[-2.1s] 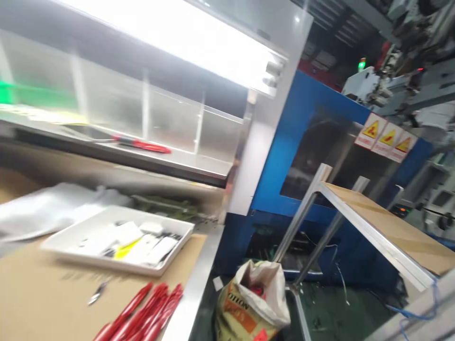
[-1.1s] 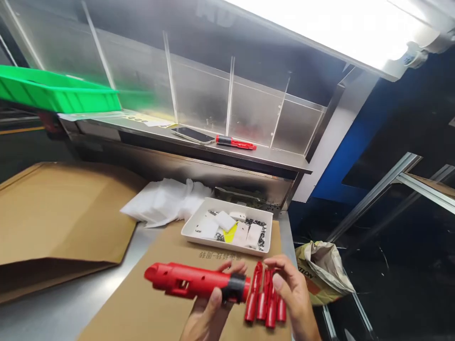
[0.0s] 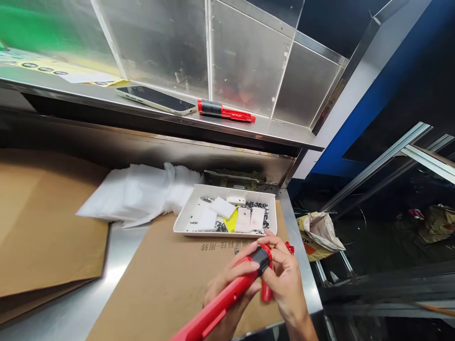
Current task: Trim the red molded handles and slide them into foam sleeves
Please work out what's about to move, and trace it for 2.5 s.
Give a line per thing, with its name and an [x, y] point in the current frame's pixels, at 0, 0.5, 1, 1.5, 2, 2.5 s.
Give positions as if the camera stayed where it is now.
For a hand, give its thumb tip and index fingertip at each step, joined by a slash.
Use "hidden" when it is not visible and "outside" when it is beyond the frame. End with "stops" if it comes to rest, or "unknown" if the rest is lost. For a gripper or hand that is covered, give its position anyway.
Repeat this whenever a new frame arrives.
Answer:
red molded handle with black grip: [224, 298] [186, 268] [211, 248] [216, 247] [159, 229] [187, 256]
left hand: [260, 279]/[255, 270] [220, 258]/[222, 241] [216, 248]/[224, 231] [213, 242]/[234, 234] [182, 231]/[187, 228] [184, 249]/[195, 242]
right hand: [256, 263]/[248, 263] [245, 271]/[241, 253] [223, 273]/[220, 252] [222, 268]/[228, 267] [242, 250]/[244, 247] [244, 246]/[247, 243]

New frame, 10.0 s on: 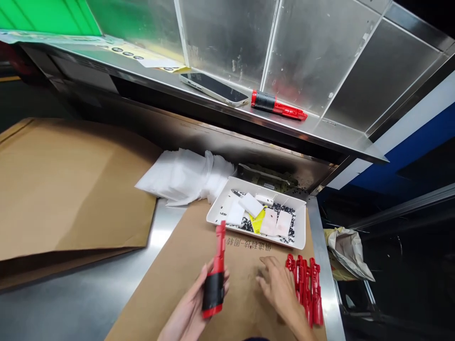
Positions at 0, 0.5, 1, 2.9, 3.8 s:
red molded handle with black grip: [216, 272] hidden hidden [255, 225] [260, 226]
small metal clippers: [257, 277] [254, 263] [254, 263] hidden hidden
pinkish white wiping pad: [284, 224] [283, 219] [295, 211] [276, 226] [281, 199]
right hand: [265, 273]/[260, 258] [281, 215]/[288, 213] [303, 204]/[290, 206] [269, 239]/[263, 222] [272, 220]/[270, 203]

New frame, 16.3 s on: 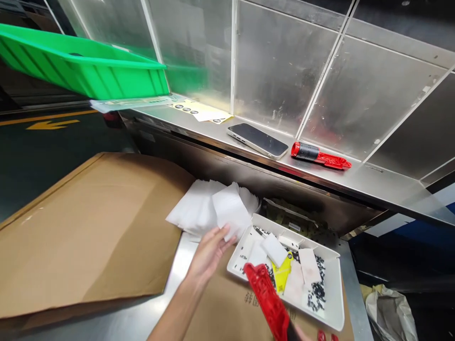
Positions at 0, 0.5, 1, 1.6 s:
white foam sleeve: [231, 212] [270, 258] [277, 308] outside
left hand: [230, 224]/[231, 226] [270, 275]/[271, 266] outside outside

